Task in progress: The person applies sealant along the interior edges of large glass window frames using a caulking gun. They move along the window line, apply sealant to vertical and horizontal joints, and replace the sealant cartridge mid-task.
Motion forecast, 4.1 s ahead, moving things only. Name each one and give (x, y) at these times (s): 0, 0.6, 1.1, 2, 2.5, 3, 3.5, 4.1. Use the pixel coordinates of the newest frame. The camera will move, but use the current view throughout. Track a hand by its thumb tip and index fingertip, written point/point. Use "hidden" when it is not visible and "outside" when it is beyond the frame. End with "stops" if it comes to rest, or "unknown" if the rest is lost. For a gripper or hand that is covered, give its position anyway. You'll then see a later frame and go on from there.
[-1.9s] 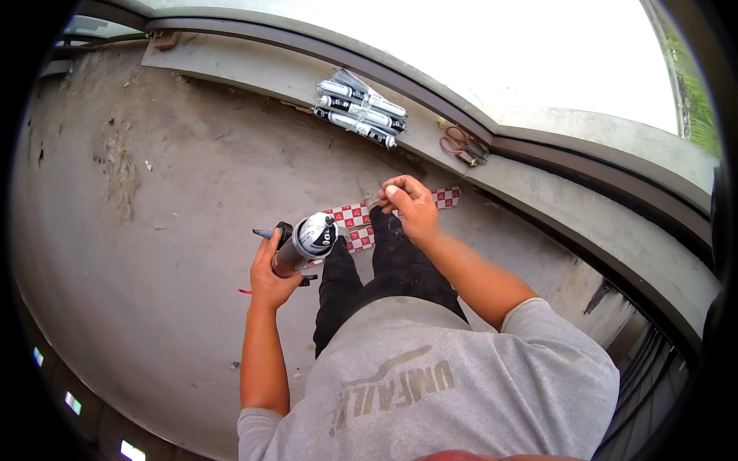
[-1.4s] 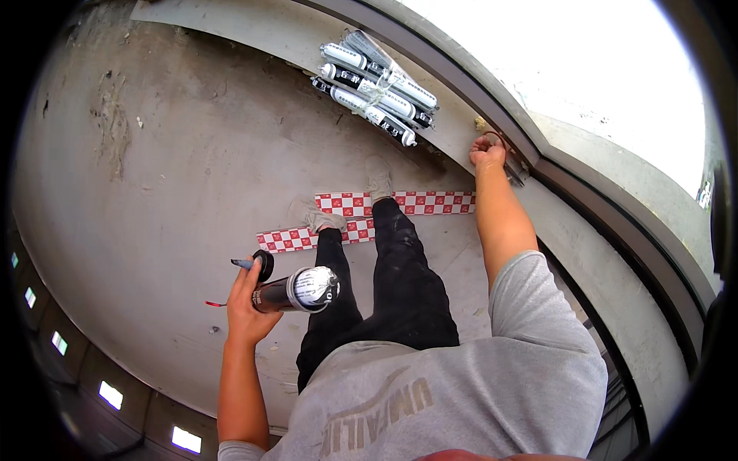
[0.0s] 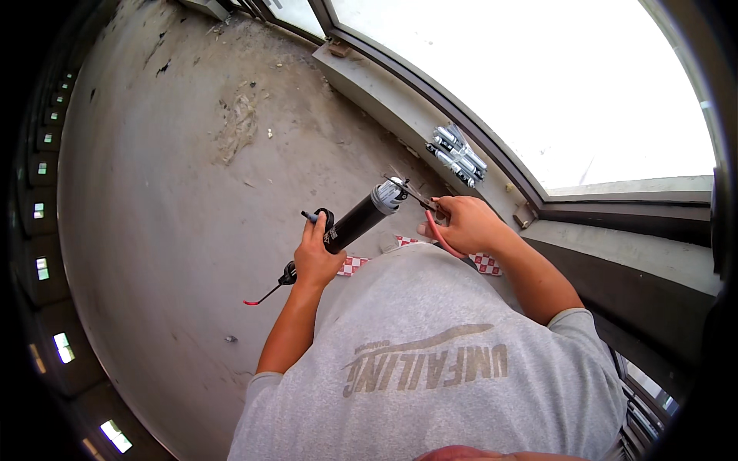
black caulking gun: (347, 228) (334, 231) (330, 237) (326, 245) (313, 252) (325, 248) (378, 251) (372, 240)
white sealant sausage pack: (392, 191) (380, 190) (375, 198) (350, 206) (331, 213) (340, 222) (401, 254) (301, 239)
black cap with grey nozzle: (319, 219) (305, 226) (302, 232) (304, 242) (294, 242) (313, 227) (375, 228) (395, 197)
red-handled scissors: (431, 214) (419, 214) (414, 213) (381, 211) (428, 192) (488, 235) (502, 210) (503, 212)
left hand: (337, 248)/(321, 212) (324, 256)/(307, 220) (322, 259)/(305, 225) (329, 268)/(309, 237) (317, 270)/(304, 242) (332, 264)/(326, 234) (385, 262)/(380, 223) (401, 250)/(395, 191)
right hand: (423, 232)/(447, 217) (409, 220)/(421, 245) (413, 227)/(435, 222) (383, 223)/(399, 220) (422, 211)/(438, 209) (476, 245)/(476, 249) (488, 218)/(490, 222) (408, 224)/(407, 234)

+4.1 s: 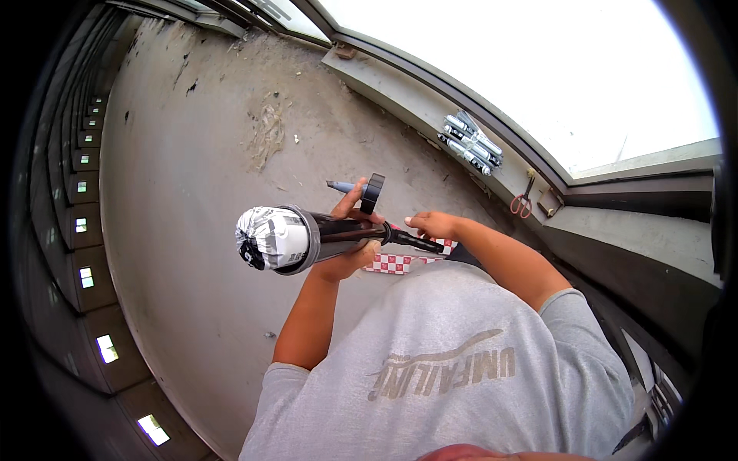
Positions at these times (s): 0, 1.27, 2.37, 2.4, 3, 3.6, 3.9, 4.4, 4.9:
black caulking gun: (340, 236) (444, 398) (496, 447) (498, 446) (516, 454) (530, 458) outside outside hidden
white sealant sausage pack: (269, 237) (467, 406) hidden hidden hidden hidden hidden hidden hidden
black cap with grey nozzle: (362, 191) (469, 386) outside outside outside outside outside outside hidden
left hand: (374, 246)/(360, 186) (435, 402)/(467, 395) (477, 445)/(496, 442) (478, 444)/(496, 441) (500, 448)/(519, 441) (523, 454)/(532, 452) (535, 460)/(546, 458) outside unknown
right hand: (409, 218)/(412, 229) (464, 394)/(476, 375) outside outside outside outside outside outside outside

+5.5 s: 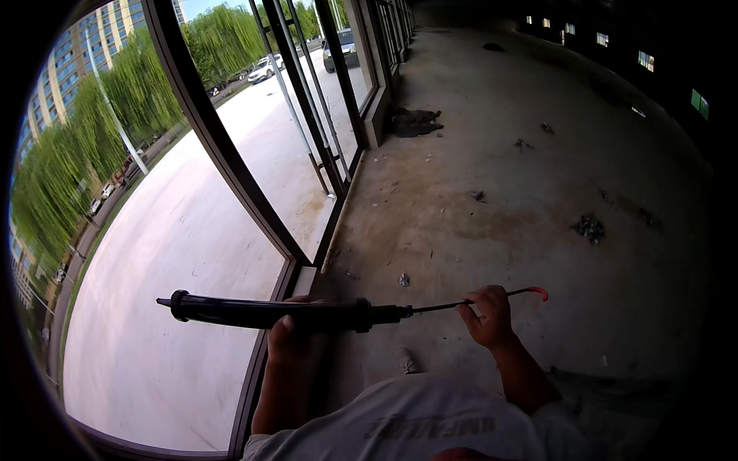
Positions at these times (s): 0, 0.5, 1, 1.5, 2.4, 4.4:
black caulking gun: (309, 315) (410, 193) (443, 120) (430, 94) (401, 70) (406, 31)
black cap with grey nozzle: (176, 304) (322, 168) (389, 107) (380, 85) (367, 64) hidden
left hand: (286, 317)/(308, 292) (397, 173)/(418, 180) (426, 98)/(421, 103) (401, 78)/(405, 86) (377, 64)/(383, 69) (335, 15)/(334, 10)
right hand: (461, 311)/(471, 308) (463, 235)/(460, 221) (501, 164)/(488, 159) (472, 120)/(465, 114) (433, 74)/(424, 79) (416, 39)/(409, 39)

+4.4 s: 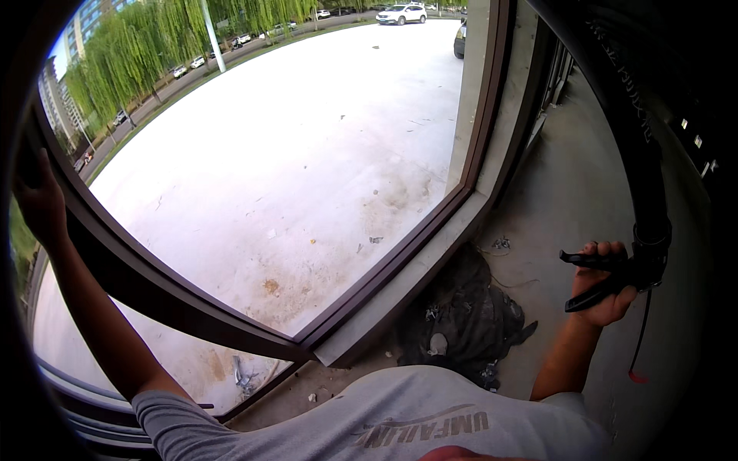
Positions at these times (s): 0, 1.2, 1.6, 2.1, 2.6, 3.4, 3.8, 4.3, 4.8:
black caulking gun: (642, 167) outside outside hidden hidden hidden hidden hidden hidden
right hand: (633, 297)/(615, 240) (526, 143)/(492, 109) (541, 143)/(497, 101) (513, 50)/outside unknown

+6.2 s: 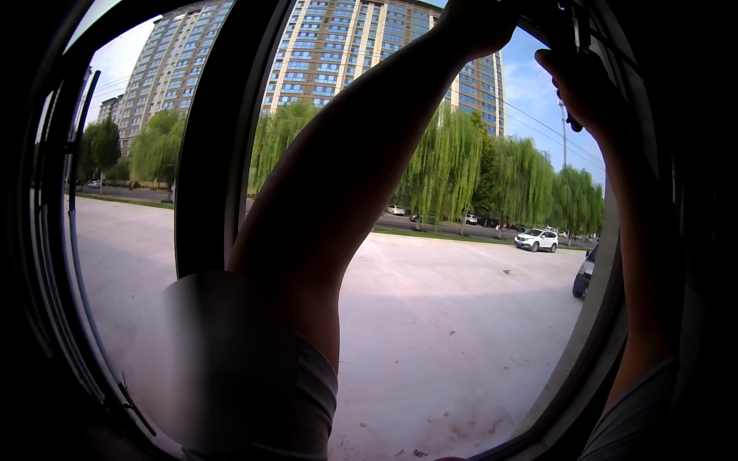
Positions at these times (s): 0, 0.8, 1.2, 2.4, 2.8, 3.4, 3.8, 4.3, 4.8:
black caulking gun: (556, 21) (601, 69) (624, 99) (638, 135) (650, 156) (666, 169) stops
left hand: outside (583, 47)/(570, 30) (611, 79)/(599, 60) (600, 143)/(577, 112) (550, 167)/(546, 135) (553, 165)/(549, 129) (555, 165)/(551, 129) unknown
right hand: (540, 54)/(553, 77) (583, 94)/(587, 108) (605, 112)/(609, 130) (628, 164)/(628, 171) (639, 171)/(639, 185) (653, 178)/(654, 195) (657, 178)/(656, 187) stops

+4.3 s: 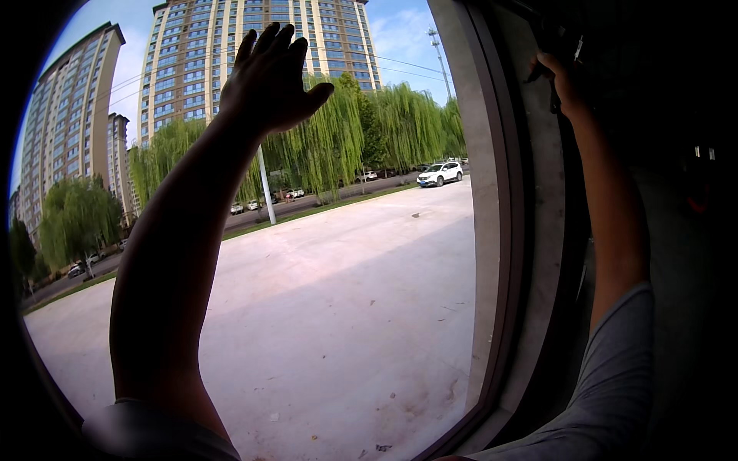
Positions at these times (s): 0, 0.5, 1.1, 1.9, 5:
black caulking gun: (557, 32) (561, 34) (558, 39) (554, 27) (578, 305)
right hand: (542, 55)/(536, 57) (548, 57)/(544, 61) (546, 60)/(543, 66) (535, 33)/(537, 40) (575, 372)/(574, 374)

